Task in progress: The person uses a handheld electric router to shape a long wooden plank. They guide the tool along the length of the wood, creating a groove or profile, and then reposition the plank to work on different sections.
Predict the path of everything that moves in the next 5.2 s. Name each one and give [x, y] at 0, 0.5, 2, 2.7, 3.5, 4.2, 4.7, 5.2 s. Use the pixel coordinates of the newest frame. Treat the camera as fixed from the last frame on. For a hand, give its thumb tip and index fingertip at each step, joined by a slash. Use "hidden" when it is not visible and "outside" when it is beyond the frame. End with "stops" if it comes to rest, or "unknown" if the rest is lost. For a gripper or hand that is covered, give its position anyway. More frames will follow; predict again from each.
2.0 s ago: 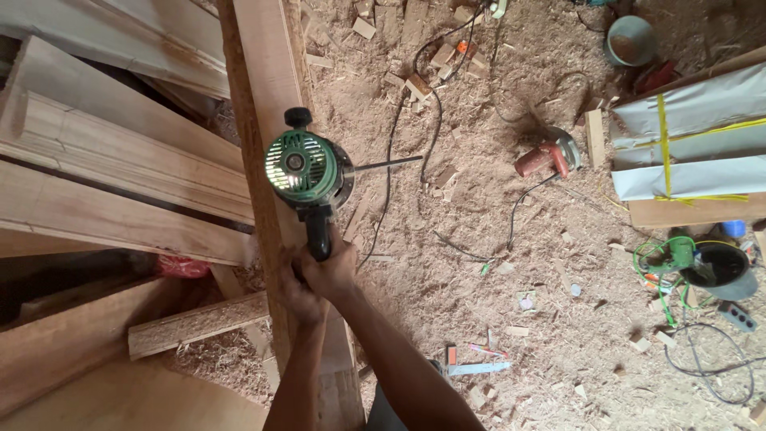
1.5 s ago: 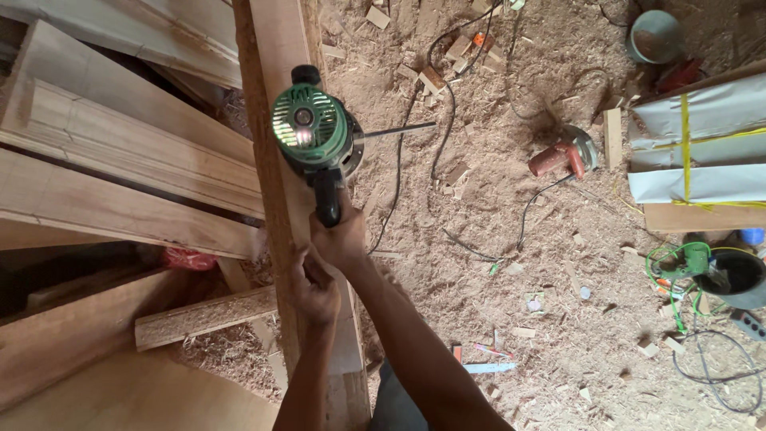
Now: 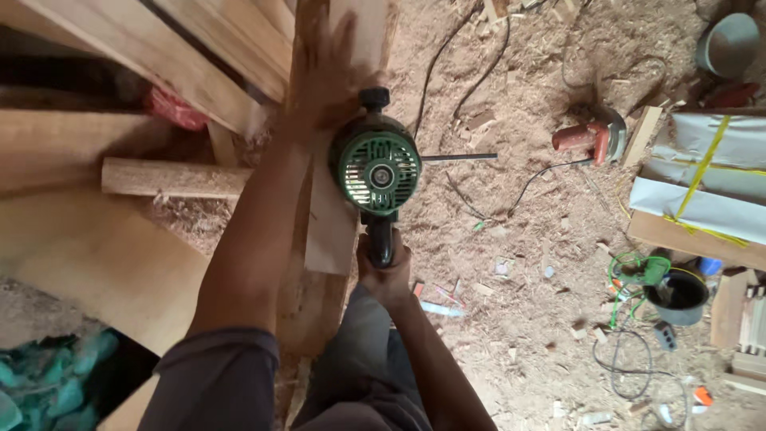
green electric router: [377, 171] [372, 255] [362, 222] [365, 178] [367, 109] outside outside outside
long pale wooden plank: [341, 108] [347, 148] [350, 123] [356, 76] [353, 28] [361, 9] outside outside
left hand: [384, 77]/[352, 13] [388, 94]/[353, 19] [385, 87]/[345, 16] [380, 87]/[345, 13] [306, 38]/[322, 18] [332, 48]/[315, 23] [322, 56]/[316, 52] [291, 101]/[266, 94]
right hand: [362, 246]/[372, 237] [348, 319]/[354, 310] [345, 289]/[351, 285] [342, 253]/[350, 243] [346, 196]/[356, 187] outside outside outside

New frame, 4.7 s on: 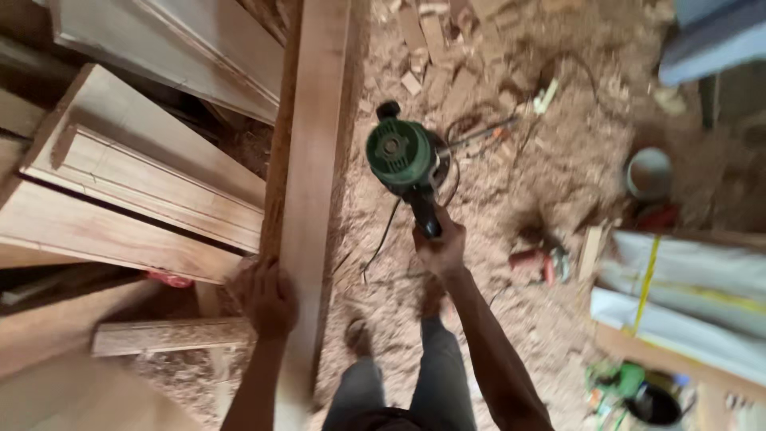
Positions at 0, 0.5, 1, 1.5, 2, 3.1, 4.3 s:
green electric router: [406, 159] [360, 133] [191, 321] outside outside [239, 333] outside
long pale wooden plank: [311, 168] [311, 168] [311, 168] [311, 168] [311, 168] [291, 272] [276, 318]
left hand: [282, 271]/[279, 264] [260, 296]/[239, 294] [359, 406]/[358, 418] [307, 395]/[308, 414] [267, 424]/outside [287, 323]/[295, 332] [268, 380]/[271, 407]
right hand: [421, 225]/[426, 202] [421, 184]/[416, 162] [265, 287]/[243, 282] [258, 370]/[243, 370] [253, 380]/[239, 391] [265, 268]/[255, 276] [228, 414]/[213, 429]

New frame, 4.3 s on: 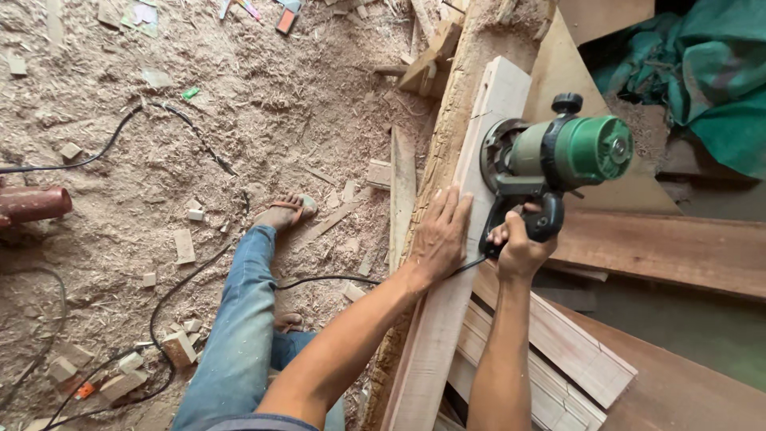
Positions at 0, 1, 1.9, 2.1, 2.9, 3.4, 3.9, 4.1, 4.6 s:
green electric router: [557, 153] [582, 87] [530, 210] [522, 235] [456, 369] [469, 352] [483, 328] [494, 316] [510, 282]
long pale wooden plank: [449, 293] [450, 291] [450, 324] [449, 338] [461, 327] [461, 306] [439, 368] [439, 363] [437, 355]
left hand: [463, 220]/[466, 192] [468, 222]/[465, 193] [457, 202]/[454, 181] [453, 197]/[449, 175] [462, 186]/[448, 156] [466, 192]/[449, 163] stops
right hand: [512, 214]/[528, 205] [541, 152]/[557, 144] [482, 271]/[495, 263] [475, 296]/[489, 287] outside/[430, 426] [433, 414]/[440, 410] [445, 387]/[452, 385] [453, 374]/[460, 371] [469, 341]/[478, 337]

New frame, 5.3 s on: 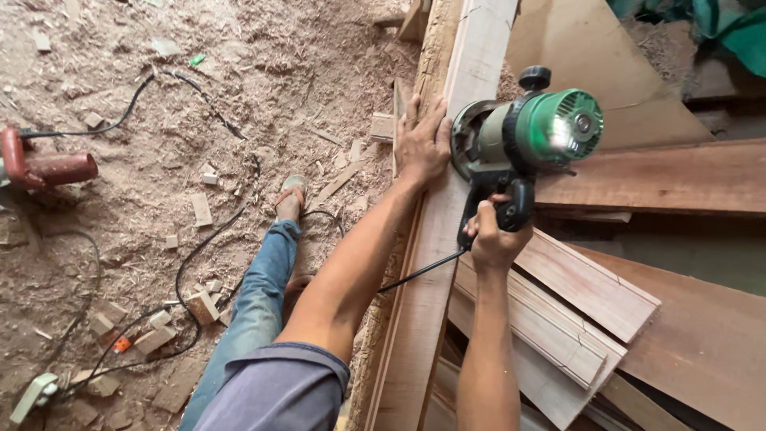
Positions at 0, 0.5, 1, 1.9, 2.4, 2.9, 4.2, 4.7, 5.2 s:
green electric router: [528, 134] [540, 80] [541, 62] [507, 87] [510, 51] [536, 55] hidden hidden hidden
long pale wooden plank: [433, 239] [437, 237] [431, 249] [404, 281] stops
small wooden block: [202, 308] [202, 308] [202, 308] [202, 308] [202, 308] [202, 308] [202, 308] [203, 317] [235, 291]
left hand: [452, 115]/[449, 93] [451, 120]/[447, 100] [454, 118]/[456, 97] [481, 19]/[478, 27] [521, 48]/[519, 42] unknown
right hand: [483, 201]/[492, 195] [495, 153]/[510, 140] [496, 138]/[515, 126] [476, 155]/[490, 148] [494, 115]/[548, 116] [501, 122]/[534, 116] [255, 284]/[258, 292] [219, 312]/[194, 335] [241, 293]/[234, 292]

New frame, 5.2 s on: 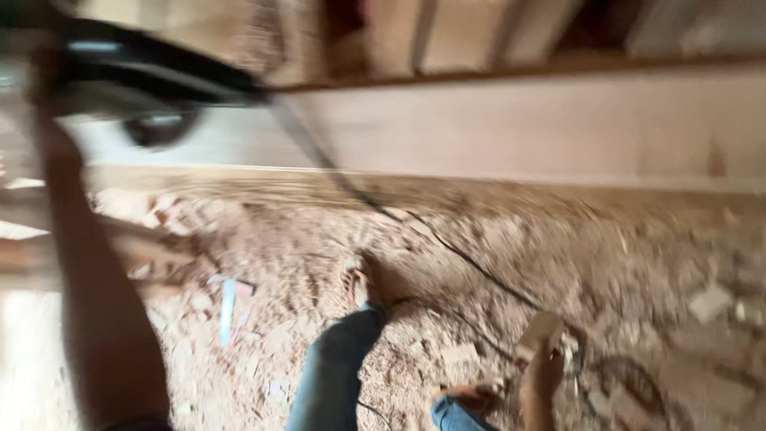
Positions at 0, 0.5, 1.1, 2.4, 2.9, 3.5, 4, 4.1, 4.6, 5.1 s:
green electric router: hidden [79, 62] [80, 69] [80, 72] [92, 73] [100, 75] [140, 67] [145, 66] [176, 78] [195, 63]
small wooden block: [540, 333] [157, 58] [178, 65] [213, 109] [342, 102] [350, 222] [193, 228] [173, 229] stops
right hand: [538, 330]/[543, 334] [131, 118]/[211, 57] [74, 97]/[151, 41] [49, 74]/[130, 5] [123, 80]/[180, 53] [199, 220]/[249, 164] [244, 111]/[223, 34] [237, 108]/[234, 54] [259, 94]/[252, 73] [294, 88]/[292, 72]

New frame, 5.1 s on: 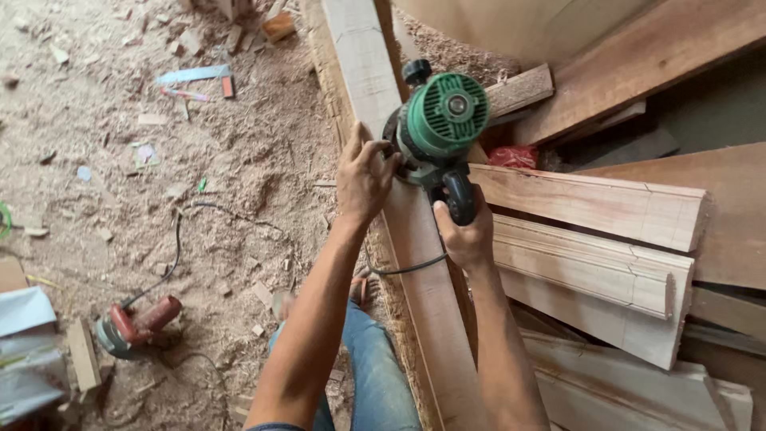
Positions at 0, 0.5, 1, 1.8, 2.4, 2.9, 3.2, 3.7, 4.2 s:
green electric router: [437, 123] [448, 157] [460, 202] [483, 266] [499, 332] [487, 292] [479, 275] [447, 178] [458, 218]
left hand: [399, 157]/[388, 148] [406, 187]/[394, 178] [420, 223]/[409, 212] [437, 286]/[426, 274] [454, 354]/[441, 343] [434, 313]/[419, 295] [426, 304]/[405, 283] stops
right hand: [437, 204]/[446, 195] [444, 240]/[452, 227] [459, 279]/[466, 264] [478, 340]/[486, 326] [493, 405]/[500, 392] [479, 365]/[488, 355] [472, 345]/[479, 333] [447, 247]/[451, 235] [455, 288]/[462, 272]

